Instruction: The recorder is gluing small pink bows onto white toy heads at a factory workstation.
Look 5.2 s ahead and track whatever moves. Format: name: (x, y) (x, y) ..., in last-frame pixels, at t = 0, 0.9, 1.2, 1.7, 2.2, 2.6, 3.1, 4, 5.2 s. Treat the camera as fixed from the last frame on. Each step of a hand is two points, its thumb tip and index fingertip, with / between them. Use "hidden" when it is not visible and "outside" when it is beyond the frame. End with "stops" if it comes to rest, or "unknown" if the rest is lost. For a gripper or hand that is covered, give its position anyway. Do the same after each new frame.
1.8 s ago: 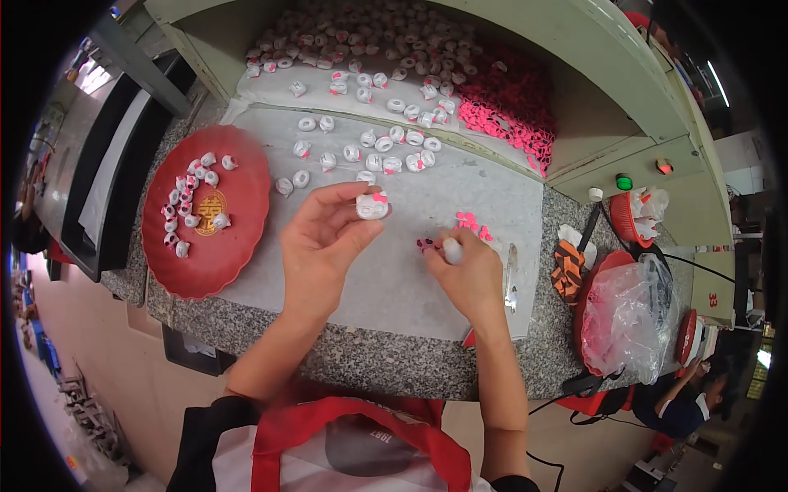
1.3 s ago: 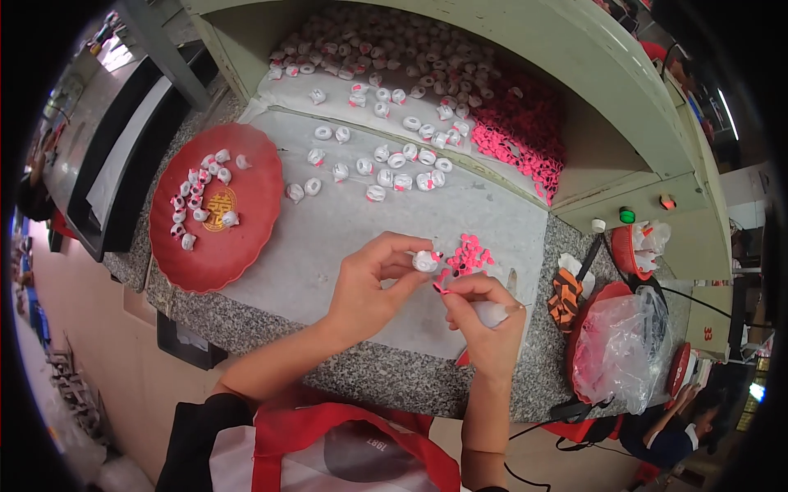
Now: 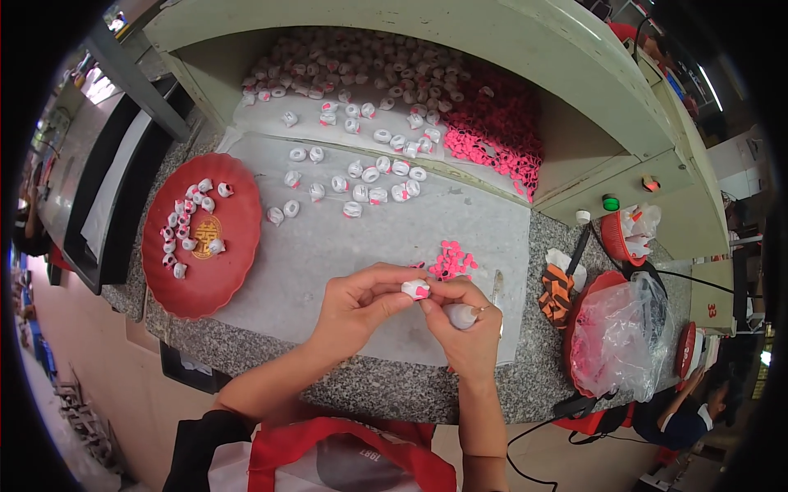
clear glue bottle: (462, 315) (476, 321) (473, 318) (473, 313) (463, 312) (445, 310) (476, 297) (465, 356) (465, 360)
white toy head: (416, 289) (422, 308) (421, 307) (420, 305) (406, 307) (272, 249) (160, 226) stops
white toy head: (352, 209) (352, 209) (352, 209) (352, 209) (352, 209) (352, 209) (387, 251) (400, 282) (399, 281)
left hand: (406, 298)/(419, 273) (412, 319)/(420, 289) (414, 322)/(415, 292) (413, 322)/(416, 294) (399, 317)/(404, 290) (266, 272)/(259, 252) (381, 262)/(387, 234) (400, 302)/(388, 271) (394, 300)/(385, 270)
right hand: (425, 304)/(429, 287) (426, 314)/(442, 292) (428, 314)/(443, 296) (428, 309)/(444, 295) (413, 311)/(426, 296) (409, 311)/(421, 291) (457, 303)/(485, 280) (447, 348)/(470, 327) (444, 352)/(464, 333)

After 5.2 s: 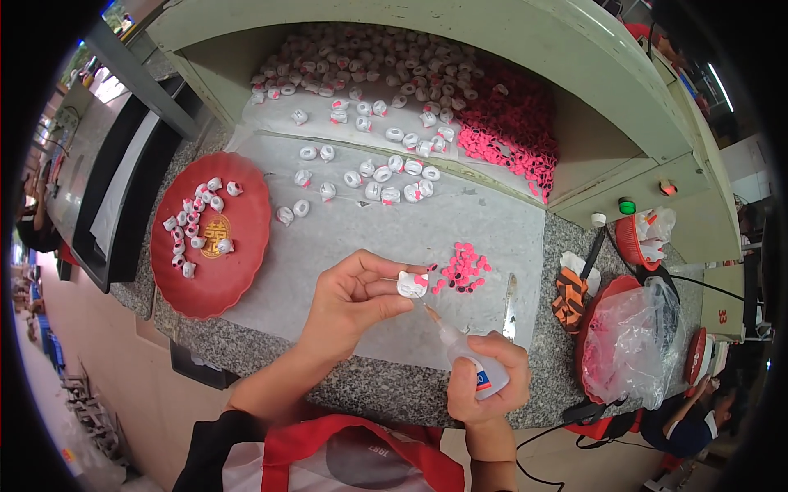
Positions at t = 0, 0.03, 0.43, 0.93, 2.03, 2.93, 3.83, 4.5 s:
clear glue bottle: (478, 368) (477, 368) (481, 368) (504, 290) (482, 316) (471, 323) (477, 318) (446, 311)
white toy head: (412, 284) (412, 284) (410, 283) (382, 256) (430, 294) (426, 291) (428, 306) (372, 277)
left hand: (406, 304)/(398, 273) (406, 305)/(398, 274) (404, 302)/(398, 272) (382, 279)/(377, 250) (420, 311)/(430, 278) (415, 293)/(424, 274) (416, 315)/(420, 294) (389, 296)/(384, 282)
right hand: (456, 358)/(477, 340) (456, 358)/(477, 339) (462, 355)/(483, 337) (494, 297)/(487, 282) (439, 304)/(450, 291) (435, 308)/(446, 287) (429, 311)/(443, 297) (415, 306)/(423, 298)

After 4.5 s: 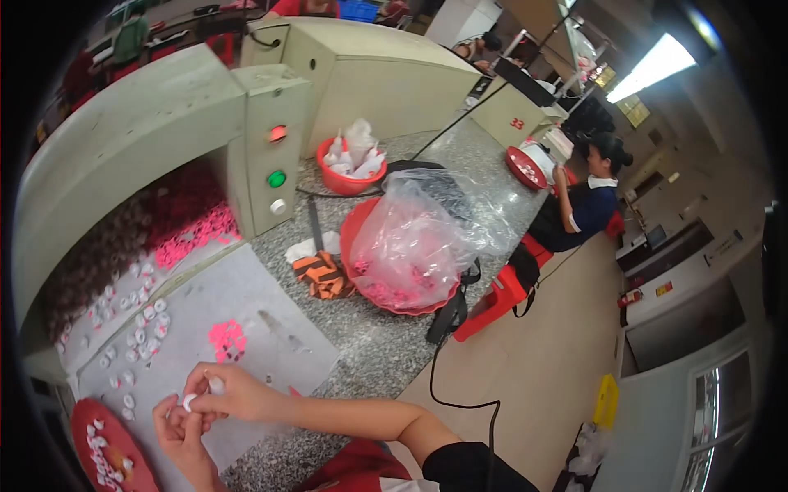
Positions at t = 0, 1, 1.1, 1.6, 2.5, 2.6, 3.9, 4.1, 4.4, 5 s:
clear glue bottle: (217, 386) (209, 372) (206, 372) (240, 363) (241, 404) (242, 405) (254, 368) (327, 295) (333, 290) (352, 312)
orange tiger-striped cloth: (323, 274) (323, 274) (323, 274) (323, 274) (323, 274) (323, 274) (323, 274) (311, 271) (313, 271) (321, 331)
white toy head: (191, 402) hidden hidden (88, 418) stops
white toy head: (129, 378) (124, 381) (136, 388) (177, 397) (183, 392) (183, 393) (185, 388) (208, 394) (254, 384) (200, 375)
left hand: (191, 408)/(181, 402) (130, 384)/(124, 370) (129, 396)/(124, 378) (170, 408)/(168, 379) (192, 403)/(170, 388) (193, 403)/(170, 388) (196, 402)/(177, 379) (210, 408)/(195, 377) (252, 398)/(246, 373) (201, 386)/(186, 357)
right hand: (193, 403)/(197, 393) (218, 387)/(204, 364) (217, 387)/(200, 364) (230, 363)/(228, 344) (230, 408)/(222, 388) (230, 408)/(222, 388) (241, 372)/(240, 358) (307, 301)/(307, 293) (312, 290)/(313, 283) (317, 312)/(320, 293)

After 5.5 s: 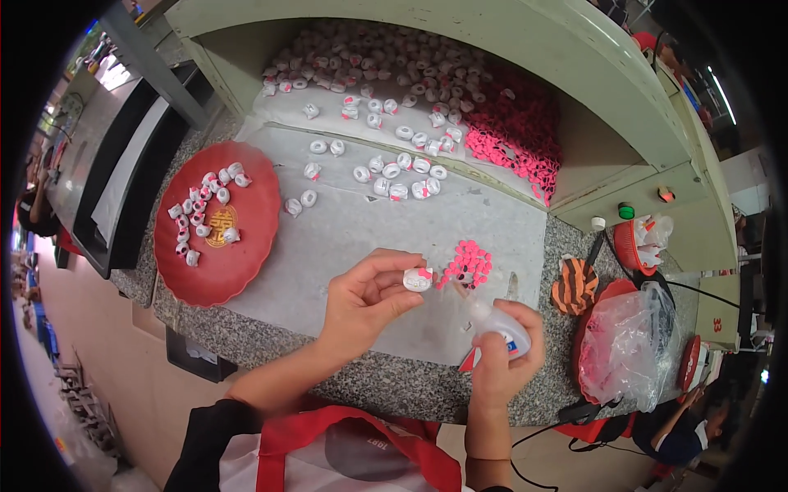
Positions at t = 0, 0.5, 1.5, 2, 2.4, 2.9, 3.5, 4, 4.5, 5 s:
clear glue bottle: (499, 332) (479, 365) (482, 367) (497, 271) (513, 300) (483, 309) (485, 318) (478, 315) (472, 316) (490, 318)
white toy head: (417, 279) (428, 282) (430, 285) (411, 268) (426, 279) (422, 285) (439, 296) (437, 289) (435, 289) (442, 299)
small pink bow: hidden hidden hidden hidden (459, 282) (431, 290) (444, 300) (440, 292) stops
left hand: (415, 297)/(416, 261) (422, 302)/(422, 267) (419, 306)/(426, 270) (406, 288)/(408, 248) (425, 293)/(427, 258) (421, 296)/(430, 269) (427, 307)/(442, 278) (425, 299)/(437, 272) (422, 299)/(436, 273) (431, 320)/(436, 282)
right hand: (476, 328)/(496, 305) (454, 351)/(482, 334) (461, 353)/(482, 337) (485, 268)/(491, 260) (468, 284)/(475, 274) (437, 291)/(451, 292) (443, 312)/(452, 285) (439, 303)/(447, 282) (438, 303)/(445, 283) (440, 308)/(461, 289)

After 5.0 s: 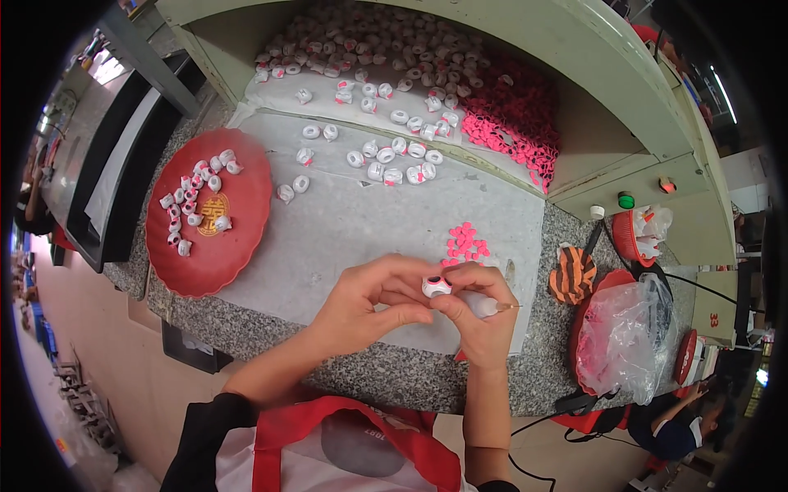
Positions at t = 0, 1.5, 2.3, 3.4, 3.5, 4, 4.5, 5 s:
clear glue bottle: (485, 306) (507, 311) (475, 342) (476, 349) (476, 347) (478, 346) (497, 288) (464, 277)
white toy head: (436, 287) (240, 198) stops
white toy head: (300, 183) (413, 253) (417, 261) (415, 259) (415, 258) (411, 258) (401, 247) (403, 242)
left hand: (425, 309)/(430, 269) (406, 255)/(415, 231) (413, 277)/(416, 241) (410, 277)/(414, 239) (409, 277)/(413, 238) (406, 278)/(408, 238) (398, 270)/(400, 227) (401, 258)/(401, 223)
right hand: (434, 296)/(456, 276) (495, 304)/(512, 277) (453, 331)/(476, 311) (455, 335)/(478, 317) (456, 334)/(478, 316) (461, 330)/(483, 311) (492, 291)/(491, 280) (459, 274)/(464, 272)

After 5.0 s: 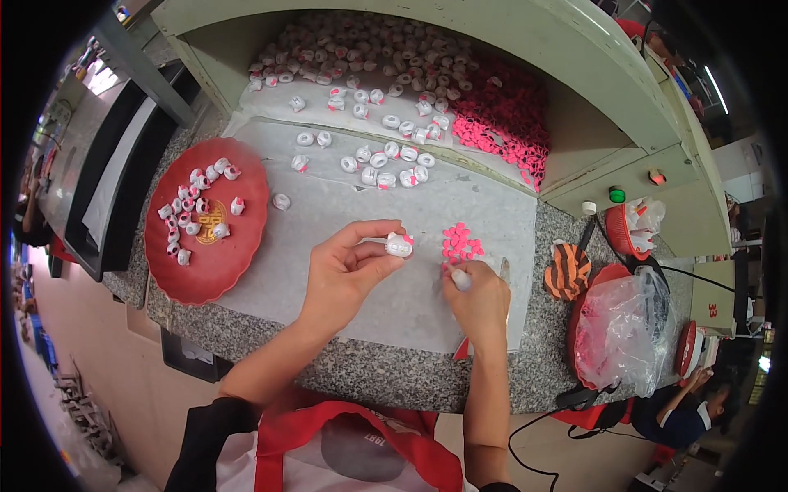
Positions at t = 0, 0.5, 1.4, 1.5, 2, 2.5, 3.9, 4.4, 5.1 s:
clear glue bottle: (461, 278) (496, 302) (508, 316) (492, 341) (567, 275) (470, 293) (454, 295) (474, 292) (469, 342)
white toy head: (399, 245) (415, 260) (402, 252) (393, 241) (398, 249) (424, 270) (403, 286) hidden hidden
white toy head: (281, 200) (281, 200) (281, 200) (281, 200) (281, 200) (281, 200) (281, 200) (325, 220) (408, 258)
small pink bow: hidden (450, 283) (407, 256) (399, 247) (402, 257) (431, 272) hidden hidden hidden
red triangular piece: (462, 351) (462, 351) (462, 351) (465, 348) (546, 279) hidden hidden hidden hidden
left hand: (397, 260)/(396, 226) (408, 275)/(414, 245) (398, 262)/(406, 237) (388, 247)/(395, 224) (388, 252)/(396, 231) (415, 278)/(425, 254) (383, 293)/(388, 271) (290, 221)/(296, 200) (406, 274)/(404, 241)
right hand: (455, 275)/(460, 272) (452, 293)/(457, 272) (474, 305)/(485, 297) (475, 334)/(489, 327) (549, 277)/(556, 273) (427, 288)/(437, 261) (413, 295)/(422, 282) (441, 291)/(455, 268) (448, 337)/(473, 312)

